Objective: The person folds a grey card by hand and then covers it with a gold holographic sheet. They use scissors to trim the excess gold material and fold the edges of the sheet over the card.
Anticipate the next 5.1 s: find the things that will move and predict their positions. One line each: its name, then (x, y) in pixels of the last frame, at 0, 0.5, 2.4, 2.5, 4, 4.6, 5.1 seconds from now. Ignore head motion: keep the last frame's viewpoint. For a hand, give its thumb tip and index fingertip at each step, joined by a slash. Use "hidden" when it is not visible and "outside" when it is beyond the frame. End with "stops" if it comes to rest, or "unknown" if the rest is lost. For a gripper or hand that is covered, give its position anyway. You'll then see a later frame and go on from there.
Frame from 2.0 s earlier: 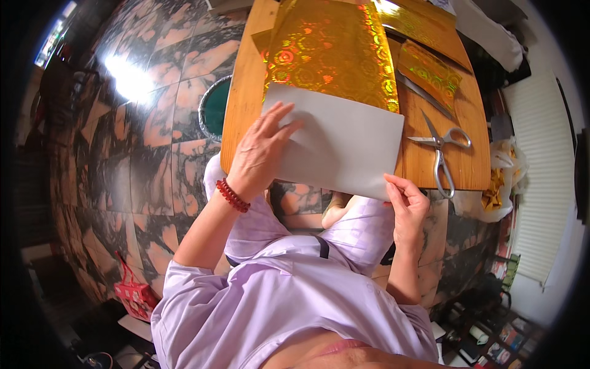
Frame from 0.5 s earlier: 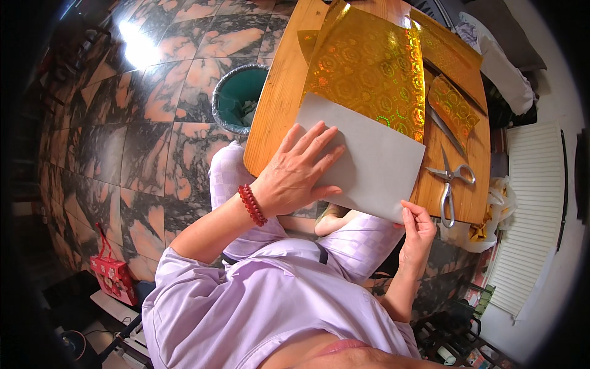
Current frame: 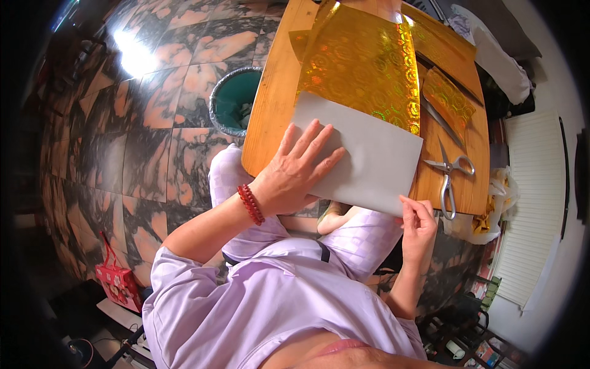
grey card with gold foil side: (356, 155) (351, 156) (349, 156) (349, 155) (351, 140) (345, 132) (347, 132)
left hand: (316, 198)/(344, 151) (317, 196)/(341, 149) (310, 194)/(336, 147) (311, 195)/(336, 147) (314, 185)/(331, 136) (328, 165)/(327, 123) (337, 167)/(334, 121)
right hand: (403, 206)/(403, 199) (360, 208)/(365, 178) (364, 112)/(352, 102) (362, 108)/(350, 98) (348, 190)/(350, 165) (347, 184)/(349, 152) (349, 185)/(353, 151)

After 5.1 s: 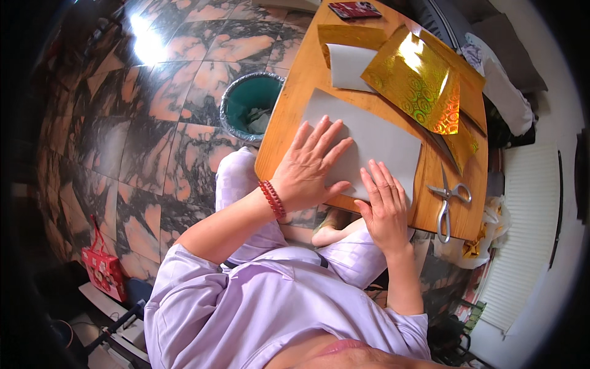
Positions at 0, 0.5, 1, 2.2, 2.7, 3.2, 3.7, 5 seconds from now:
grey card with gold foil side: (360, 150) (363, 147) (362, 151) (354, 151) (364, 155) (364, 158) stops
left hand: (347, 183)/(349, 139) (348, 173)/(350, 135) (345, 159)/(344, 119) (289, 171)/(337, 116) (282, 160)/(336, 115) (280, 163)/(335, 115) (271, 163)/(332, 113) (276, 159)/(332, 113)
right hand: (355, 201)/(363, 169) (338, 208)/(356, 171) (337, 211)/(357, 173) (334, 206)/(344, 173) (271, 210)/(292, 172) (334, 218)/(359, 193) (375, 224)/(397, 206) (374, 224)/(400, 205)

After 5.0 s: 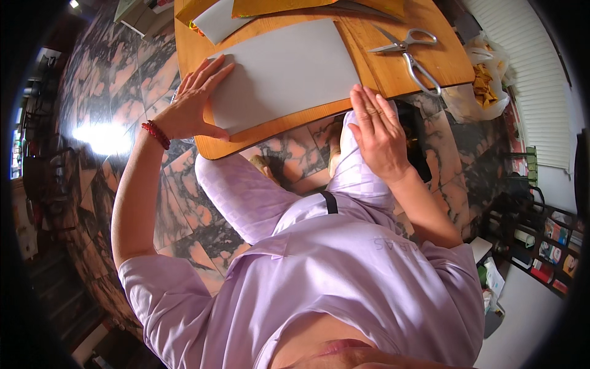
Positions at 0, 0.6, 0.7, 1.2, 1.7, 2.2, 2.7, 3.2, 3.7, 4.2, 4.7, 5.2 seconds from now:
silver scissors: (404, 46) (400, 46) (397, 45) (401, 49) (384, 56) (374, 63) (369, 65) (406, 97) (404, 105) (396, 103) (398, 100) (383, 101)
left hand: (222, 135)/(231, 64) (231, 116)/(230, 65) (244, 93)/(238, 64) (341, 48)/(338, 47) (375, 54)/(365, 68) (355, 55)/(347, 69) (217, 46)/(226, 51) (189, 101)/(186, 106) (214, 64)/(210, 41) (304, 121)/(313, 59) (305, 121)/(311, 58) (312, 120)/(322, 67)
right hand: (348, 123)/(354, 88) (401, 63)/(411, 53) (398, 60)/(408, 56) (404, 72)/(418, 67) (392, 83)/(405, 73) (383, 89)/(396, 78) (381, 90)/(393, 80) (408, 115)/(417, 110) (406, 118)/(415, 117) (400, 115)/(409, 113) (400, 113)/(410, 111) (387, 112)/(397, 108)

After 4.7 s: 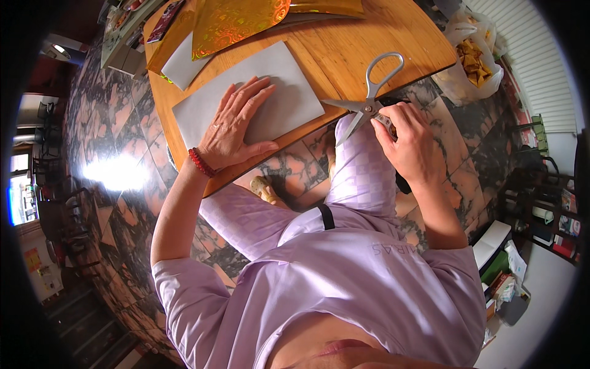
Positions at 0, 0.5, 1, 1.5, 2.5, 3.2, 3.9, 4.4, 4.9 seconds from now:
grey card with gold foil side: (251, 101) (257, 103) (257, 106) stops
silver scissors: (369, 108) (354, 111) (354, 115) (350, 118) (351, 133) (320, 134) (312, 138) (312, 138) (300, 140)
left hand: (279, 148)/(272, 85) (285, 146)/(284, 92) (282, 133)/(287, 93) (288, 132)/(292, 95) (287, 118)/(292, 90) (288, 116)/(293, 89) (287, 112)/(291, 84) (246, 126)/(241, 94) (244, 120)/(244, 92)
right hand: (374, 120)/(384, 116) (361, 121)/(370, 116) (363, 125)/(373, 121) (361, 130)/(370, 126) (357, 145)/(365, 141) (330, 146)/(338, 142) (320, 150)/(328, 146) (322, 151)/(330, 146) (310, 152)/(318, 147)

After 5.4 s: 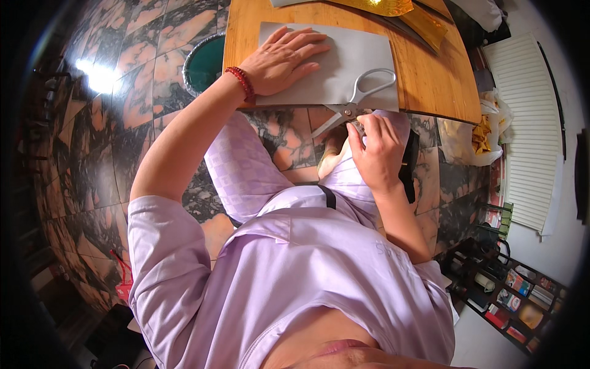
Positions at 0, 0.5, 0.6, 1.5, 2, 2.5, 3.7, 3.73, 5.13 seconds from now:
grey card with gold foil side: (328, 65) (327, 65) (329, 64) (329, 64) (329, 64) (329, 64) (327, 65) (327, 65) (333, 85)
silver scissors: (349, 112) (338, 111) (341, 114) (328, 118) (333, 116) (303, 107) (434, 90) (438, 89) (436, 78)
left hand: (313, 65)/(327, 45) (315, 64)/(328, 44) (315, 64)/(329, 44) (317, 65)/(329, 45) (317, 64)/(329, 45) (318, 63)/(330, 46) (321, 64)/(329, 40) (323, 66)/(329, 40) (306, 71)/(347, 68)
right hand: (351, 128)/(362, 125) (343, 126)/(353, 122) (344, 130)/(354, 126) (333, 132)/(342, 127) (337, 131)/(347, 127) (310, 123)/(321, 119) (432, 100)/(438, 104) (436, 98)/(442, 102) (393, 119)/(379, 99)

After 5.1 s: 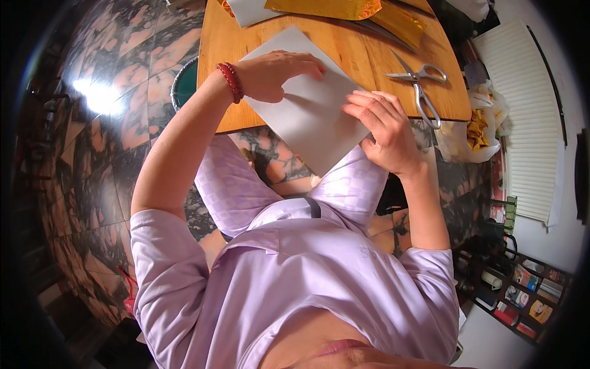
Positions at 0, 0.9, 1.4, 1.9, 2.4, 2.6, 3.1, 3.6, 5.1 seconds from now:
grey card with gold foil side: (304, 100) (298, 113) (296, 114) (296, 113) stops
left hand: (278, 87)/(319, 79) (279, 34)/(298, 43) (276, 63)/(268, 63) (276, 59)/(268, 57) (276, 57)/(268, 55) (276, 57)/(271, 53) (277, 57)/(271, 53) (277, 57)/(271, 54) (307, 92)/(291, 58)
right hand: (368, 127)/(350, 108) (325, 84)/(339, 64) (323, 89)/(329, 67) (323, 81)/(328, 66) (324, 80)/(328, 65) (324, 80)/(328, 64) (324, 79)/(328, 64) (325, 79)/(328, 64) (303, 101)/(307, 68)

